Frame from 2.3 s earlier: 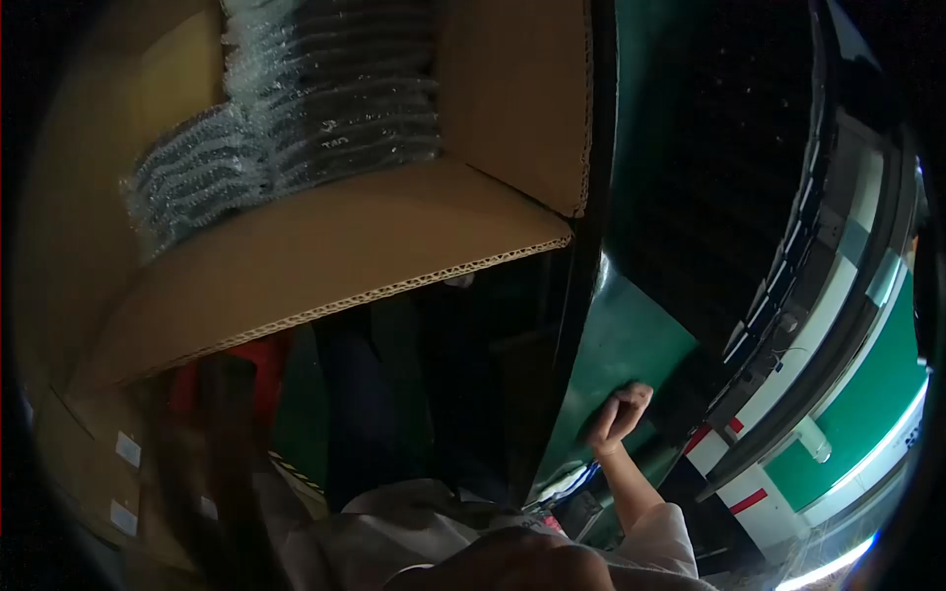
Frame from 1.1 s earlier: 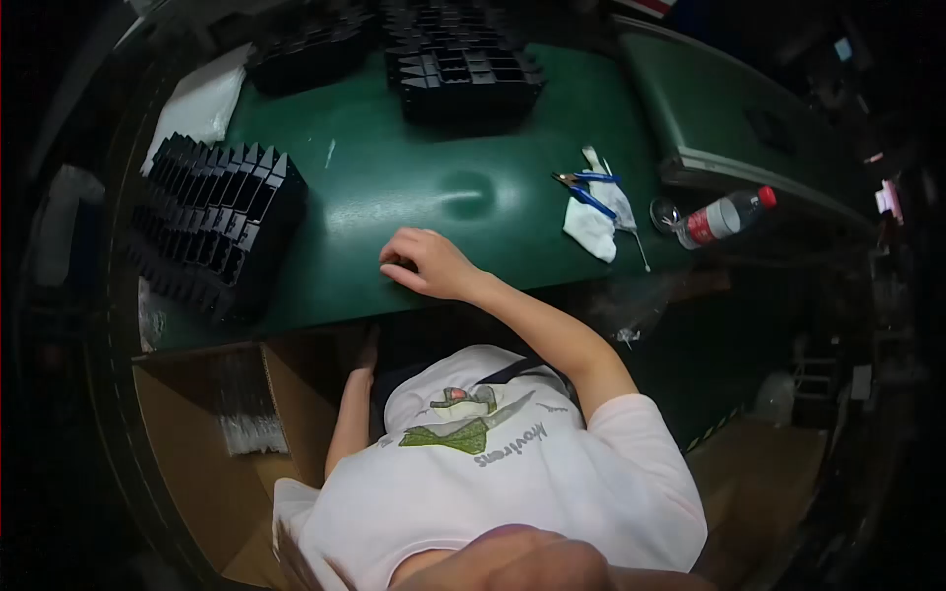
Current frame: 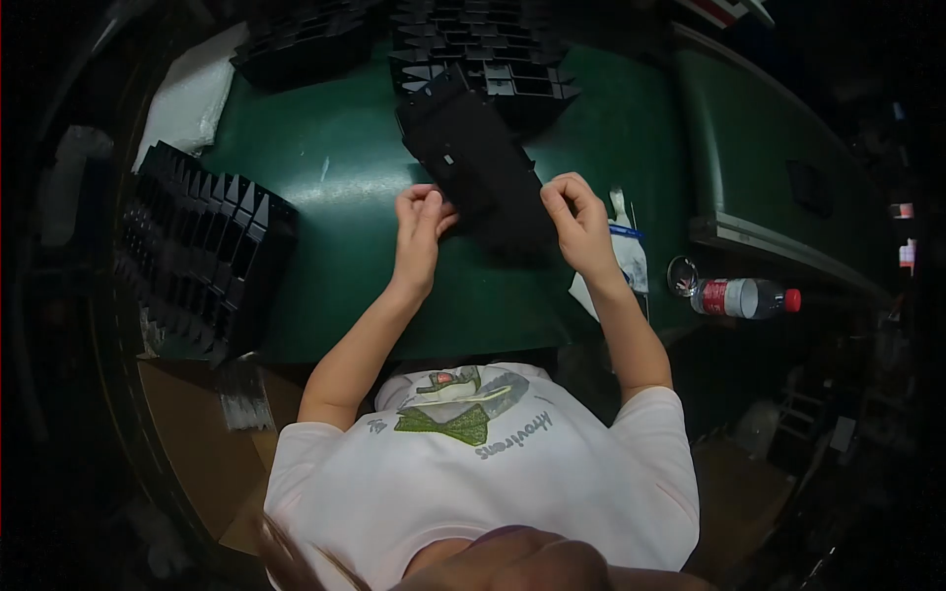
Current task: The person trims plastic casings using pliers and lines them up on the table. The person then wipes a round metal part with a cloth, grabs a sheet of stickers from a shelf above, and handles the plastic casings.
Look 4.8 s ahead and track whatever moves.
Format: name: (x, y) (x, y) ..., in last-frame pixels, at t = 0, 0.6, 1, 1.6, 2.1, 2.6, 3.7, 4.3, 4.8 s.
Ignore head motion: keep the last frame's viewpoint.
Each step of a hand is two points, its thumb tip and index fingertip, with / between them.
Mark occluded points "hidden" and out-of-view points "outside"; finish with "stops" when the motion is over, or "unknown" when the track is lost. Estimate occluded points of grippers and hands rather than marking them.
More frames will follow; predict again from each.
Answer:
blue-handled cutting pliers: (622, 232) (594, 238) (607, 207) (491, 217) (472, 215) (523, 161) (520, 176) (549, 165) (521, 232)
black plastic casing: (473, 160) (458, 214) (458, 212) (458, 212) (451, 214) (442, 199) (439, 183) (465, 168) (428, 165)
left hand: (429, 191)/(433, 183) (404, 185)/(449, 183) (404, 183)/(454, 180) (416, 188)/(452, 181) (400, 188)/(443, 181) (391, 185)/(427, 169) (403, 182)/(395, 160) (417, 187)/(405, 156) (419, 191)/(431, 174)
right hand: (543, 191)/(543, 199) (610, 266)/(614, 217) (618, 231)/(618, 184) (515, 229)/(483, 183) (502, 226)/(478, 192) (496, 188)/(499, 174) (479, 195)/(491, 174) (505, 180)/(513, 162) (475, 226)/(500, 207)

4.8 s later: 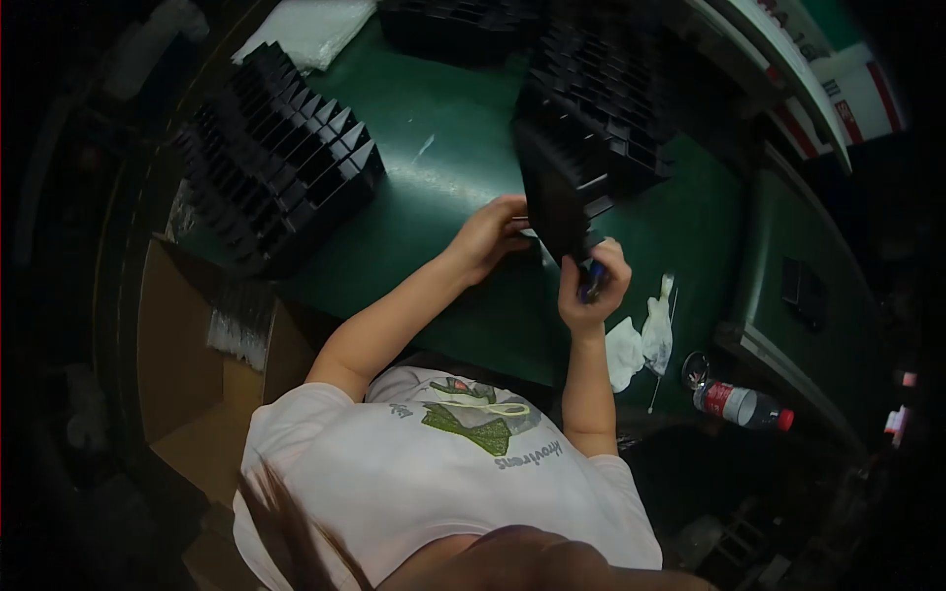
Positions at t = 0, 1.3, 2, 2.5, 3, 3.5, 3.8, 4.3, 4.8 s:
blue-handled cutting pliers: (593, 276) (620, 178) (559, 233) (542, 236) (533, 227) (745, 263) (757, 273) (610, 341) (589, 355)
black plastic casing: (556, 185) (567, 163) (529, 217) (530, 224) (522, 223) (491, 208) (488, 213) (498, 197) (498, 197)
black plastic casing: (804, 293) (804, 293) (804, 293) (804, 293) (804, 293) (785, 275) (777, 266) (687, 283) (589, 240)
left hand: (514, 203)/(528, 193) (499, 181)/(512, 185) (483, 169)/(515, 173) (492, 175)/(520, 179) (480, 171)/(505, 177) (472, 164)/(450, 146) (486, 178)/(476, 144) (537, 205)/(556, 197) (531, 218)/(526, 170)
right hand: (562, 255)/(595, 248) (634, 193)/(642, 165) (573, 250)/(582, 213) (561, 255)/(558, 210) (551, 239)/(551, 220) (757, 251)/(755, 254) (752, 254)/(756, 256) (593, 321)/(603, 315) (571, 347)/(582, 327)

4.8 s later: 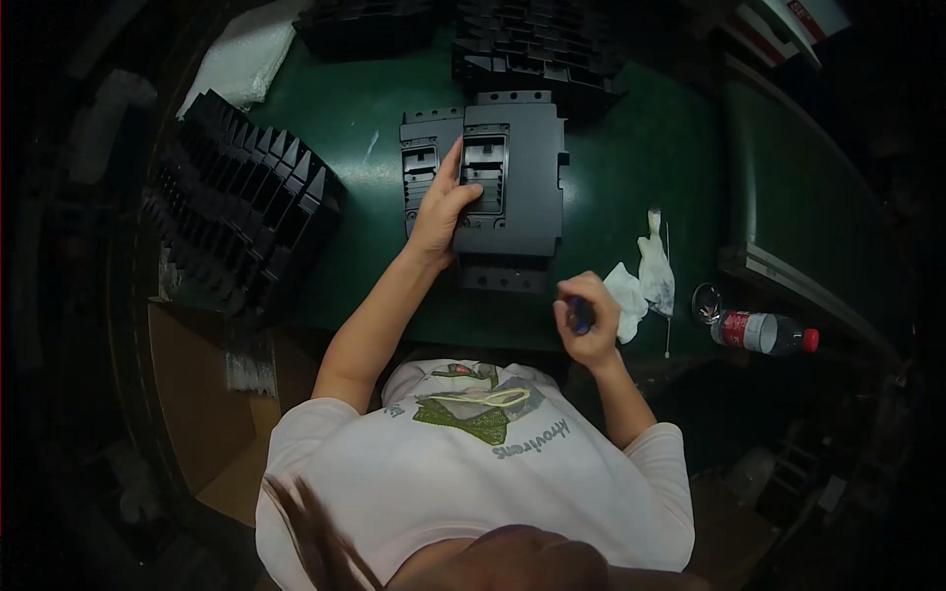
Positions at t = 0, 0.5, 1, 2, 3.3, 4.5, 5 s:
blue-handled cutting pliers: (578, 312) (524, 210) (516, 204) (478, 187) (581, 134) (517, 210) (526, 199)
black plastic casing: (510, 189) (503, 196) (498, 195) (439, 176) (377, 144) stops
black plastic casing: hidden hidden hidden (530, 96) (521, 132) (500, 204) (499, 202)
left hand: (480, 185)/(468, 139) (482, 207)/(474, 148) (483, 212)/(476, 152) (415, 170)/(397, 133) (494, 195)/(478, 161) (463, 166)/(488, 167) (459, 163)/(491, 170)
right hand: (558, 307)/(562, 284) (547, 229)/(544, 179) (543, 222)/(533, 175) (471, 199)/(484, 175) (584, 147)/(587, 121) (543, 225)/(535, 185) (534, 210)/(541, 188)

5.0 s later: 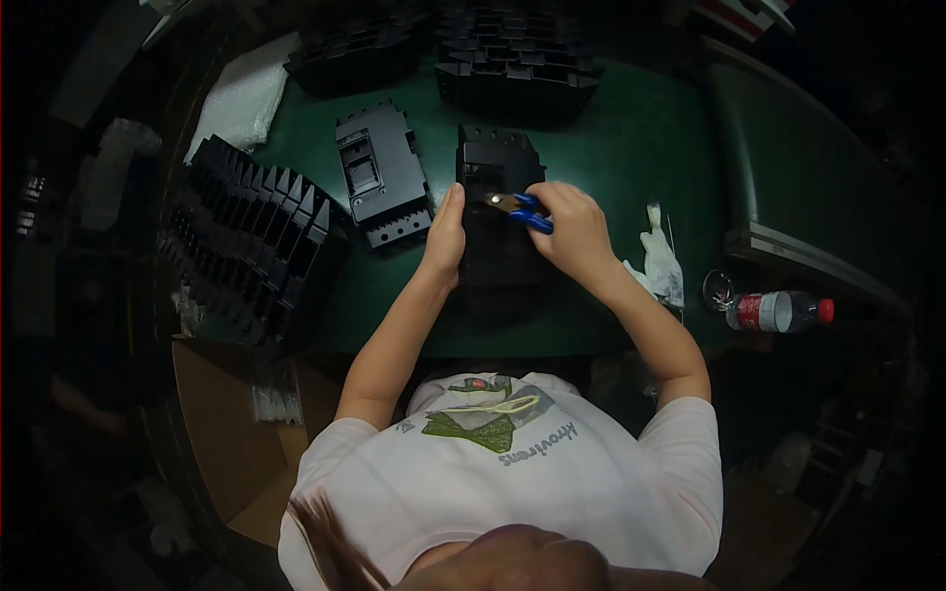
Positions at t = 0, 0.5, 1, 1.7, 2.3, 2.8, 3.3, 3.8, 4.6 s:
blue-handled cutting pliers: (520, 208) (508, 140) (464, 97) (589, 201) (527, 230) (513, 227) (556, 190) (413, 101) (509, 53)
black plastic casing: (498, 216) (441, 176) (375, 162) (375, 163) (375, 163) (375, 163) (375, 163) hidden hidden
black plastic casing: hidden (511, 102) (506, 97) (514, 216) (509, 224) (499, 228) (488, 205) (369, 155) (363, 161)
black plastic casing: hidden hidden hidden hidden hidden hidden (511, 88) (511, 88) (494, 79)
left hand: (453, 182)/(485, 185) (392, 174)/(388, 153) (424, 184)/(390, 157) (459, 189)/(489, 181) (465, 191)/(495, 191) (455, 193)/(492, 195) (431, 182)/(473, 178) (448, 189)/(470, 186) (449, 190)/(468, 188)
right hand: (530, 218)/(533, 196) (480, 162)/(482, 144) (465, 110)/(470, 85) (566, 216)/(569, 203) (546, 242)/(537, 204) (542, 234)/(529, 205) (529, 207)/(527, 200) (388, 125)/(394, 121) (516, 64)/(519, 39)

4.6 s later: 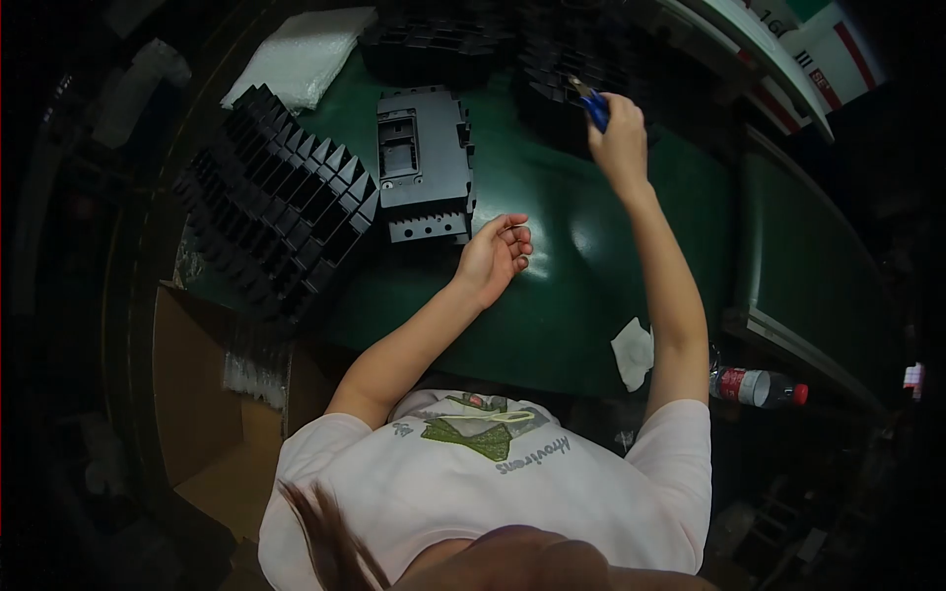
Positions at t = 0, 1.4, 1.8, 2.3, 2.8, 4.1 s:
blue-handled cutting pliers: (591, 103) (660, 226) (581, 277) (566, 268) (595, 241) (645, 260)
black plastic casing: (569, 123) (560, 266) (549, 259) (549, 261) (539, 241) (498, 180)
black plastic casing: hidden hidden hidden hidden (583, 120) (566, 235)
left hand: (502, 216)/(519, 219) (530, 231)/(537, 210) (521, 223)/(544, 216) (522, 224)/(546, 219) (520, 223)/(509, 199) (530, 241)/(512, 201)
right hand: (594, 116)/(604, 94) (643, 222)/(668, 217) (599, 292)/(604, 256) (585, 284)/(586, 247) (573, 252)/(571, 246) (614, 263)/(620, 250)

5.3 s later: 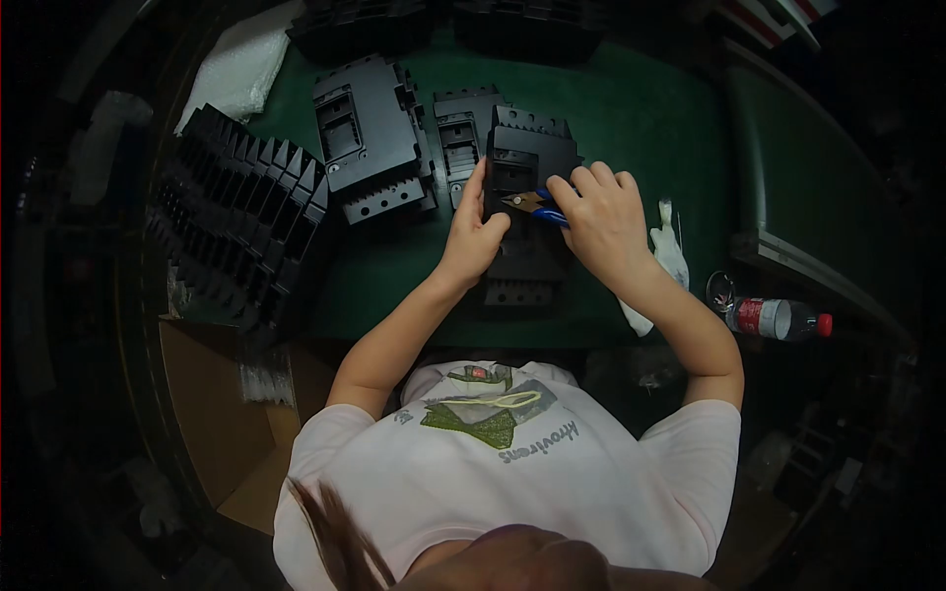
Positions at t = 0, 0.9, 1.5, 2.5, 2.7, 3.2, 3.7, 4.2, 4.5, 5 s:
blue-handled cutting pliers: (538, 205) (569, 217) (537, 209) (588, 140) (535, 127) (550, 21) (637, 95) (613, 200) (568, 214) (530, 209)
black plastic casing: (529, 204) (533, 202) (528, 202) (501, 149) (459, 146) (460, 137) (430, 135) stops
black plastic casing: hidden hidden hidden (517, 44) (517, 44) (516, 35) (548, 84) (515, 200) (518, 203) (516, 208)
left hand: (504, 219)/(488, 160) (503, 207)/(487, 157) (505, 218)/(486, 157) (531, 225)/(505, 164) (525, 228)/(529, 172) (520, 225)/(503, 169) (520, 210)/(475, 144) (486, 195)/(472, 144) (463, 177)/(478, 141) (467, 179)/(481, 146)
right hand: (575, 213)/(559, 185) (588, 235)/(589, 195) (571, 224)/(558, 182) (562, 150)/(560, 138) (516, 140)/(520, 129) (569, 36)/(560, 12) (605, 101)/(613, 87) (615, 182)/(596, 181) (574, 229)/(568, 187) (567, 219)/(544, 178)

